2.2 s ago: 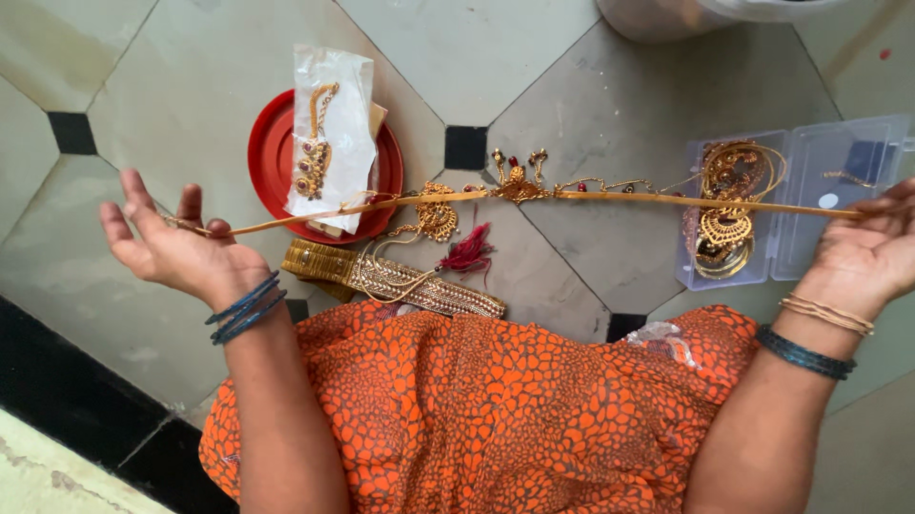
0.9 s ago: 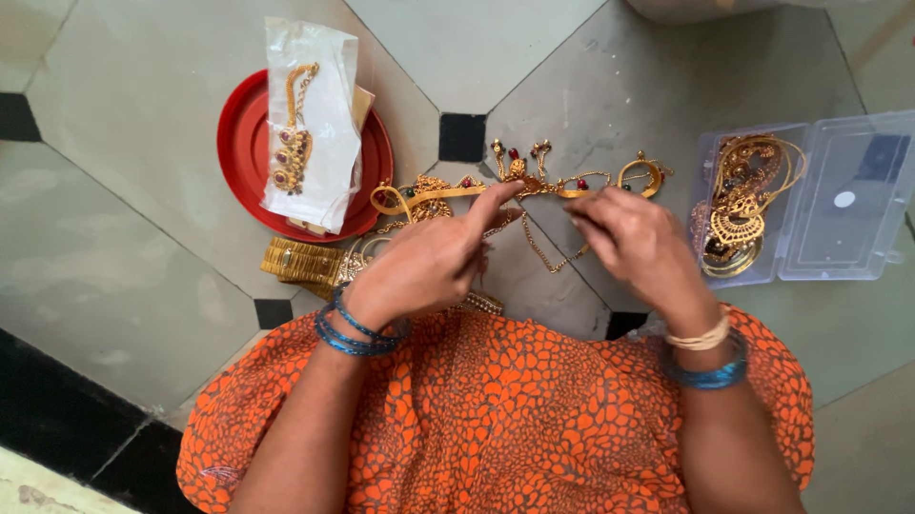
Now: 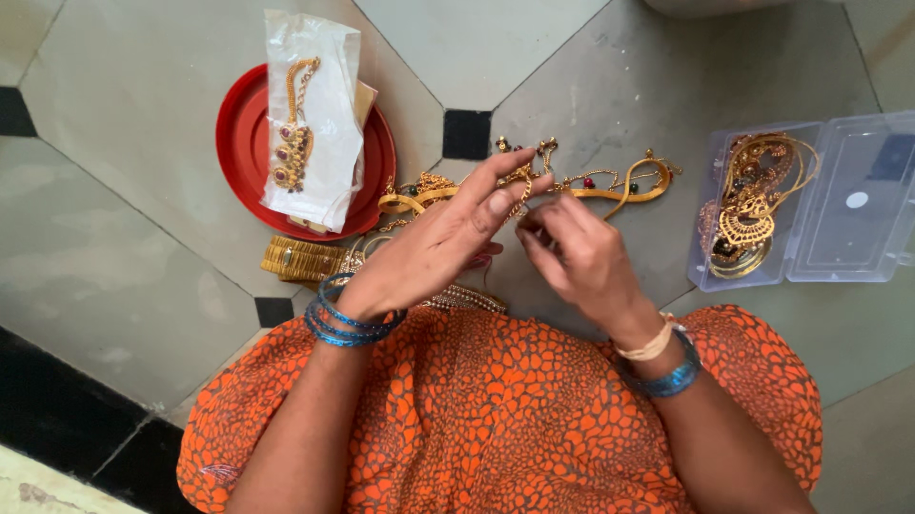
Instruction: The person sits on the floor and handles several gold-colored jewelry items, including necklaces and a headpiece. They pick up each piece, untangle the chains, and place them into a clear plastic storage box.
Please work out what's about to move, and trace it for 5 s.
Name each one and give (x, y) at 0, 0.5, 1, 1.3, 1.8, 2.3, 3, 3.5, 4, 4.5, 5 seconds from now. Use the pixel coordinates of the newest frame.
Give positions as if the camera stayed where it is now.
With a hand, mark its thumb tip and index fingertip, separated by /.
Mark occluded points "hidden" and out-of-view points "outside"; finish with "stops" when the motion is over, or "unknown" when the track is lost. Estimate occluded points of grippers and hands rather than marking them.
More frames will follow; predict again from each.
long gold chain with jeweled centerpiece: (540, 184) (523, 181) (528, 181) (526, 183) (525, 183) (523, 183) (541, 193) (589, 233) (590, 199) (588, 208) (588, 222)
left hand: (507, 196)/(530, 146) (546, 244)/(558, 218) (520, 246)/(518, 240) (509, 252)/(507, 238) (458, 221)/(465, 210) (427, 206)/(439, 197) (444, 185)/(442, 164) (503, 232)/(514, 189) (534, 257)/(535, 247) (543, 252)/(544, 230) (541, 227)/(563, 223)
right hand: (524, 237)/(530, 223) (558, 229)/(539, 195) (620, 248)/(610, 227) (620, 249)/(615, 231) (636, 224)/(637, 197) (585, 239)/(585, 226) (698, 234)/(692, 222) (899, 330)/(874, 325) outside outside (848, 95)/(840, 96)

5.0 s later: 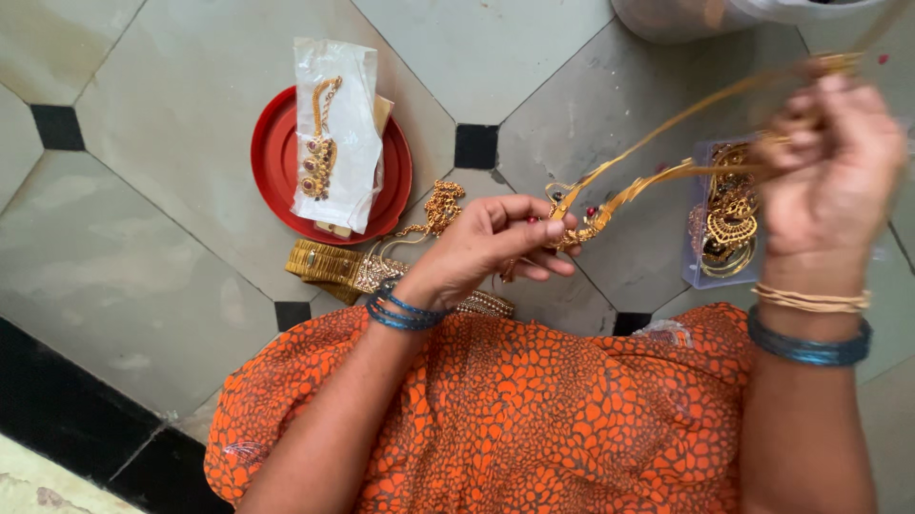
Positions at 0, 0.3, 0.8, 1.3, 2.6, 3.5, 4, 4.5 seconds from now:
long gold chain with jeweled centerpiece: (593, 223) (571, 226) (594, 208) (589, 220) (527, 165) (689, 220) (750, 163) (674, 221)
left hand: (548, 226)/(569, 223) (539, 192)/(578, 226) (537, 192)/(555, 199) (571, 242)/(567, 223) (448, 172)/(430, 155) (526, 226)/(513, 204) (460, 146)/(452, 138) (507, 169)/(516, 118)
right hand: (841, 98)/(834, 99) (658, 131)/(651, 111) (635, 226)/(626, 215) (619, 234)/(615, 218) (804, 175)/(808, 166) (797, 229)/(792, 217) outside/(902, 247) (750, 226)/(744, 224)

